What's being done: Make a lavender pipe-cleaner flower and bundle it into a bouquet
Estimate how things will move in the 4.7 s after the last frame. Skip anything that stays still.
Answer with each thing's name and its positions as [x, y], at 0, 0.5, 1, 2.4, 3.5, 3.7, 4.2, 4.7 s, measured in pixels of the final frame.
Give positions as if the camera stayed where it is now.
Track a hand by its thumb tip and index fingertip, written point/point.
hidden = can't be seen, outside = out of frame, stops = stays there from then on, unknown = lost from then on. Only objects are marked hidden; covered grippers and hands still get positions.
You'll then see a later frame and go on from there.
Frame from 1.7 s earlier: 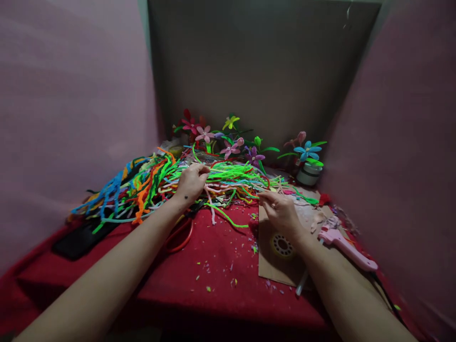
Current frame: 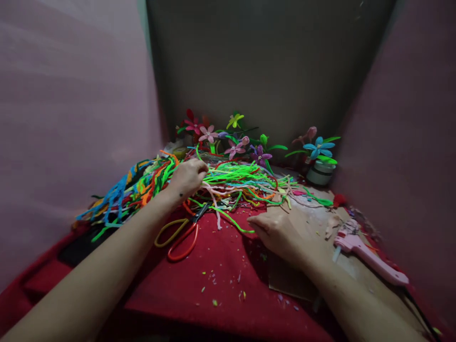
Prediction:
bunch of bright green pipe cleaners: hidden hidden [228, 167] [285, 193] [247, 222] [251, 224] [251, 203] [228, 173]
left hand: [202, 171]/[205, 172] [215, 178]/[216, 180] [208, 163]/[210, 162] [230, 196]/[230, 196] [254, 221]/[262, 221] [255, 223]/[266, 225] [245, 201]/[243, 202] [209, 191]/[213, 192]
right hand: [259, 223]/[260, 233] [248, 231]/[245, 236] [247, 231]/[243, 235] [281, 187]/[279, 190] unknown

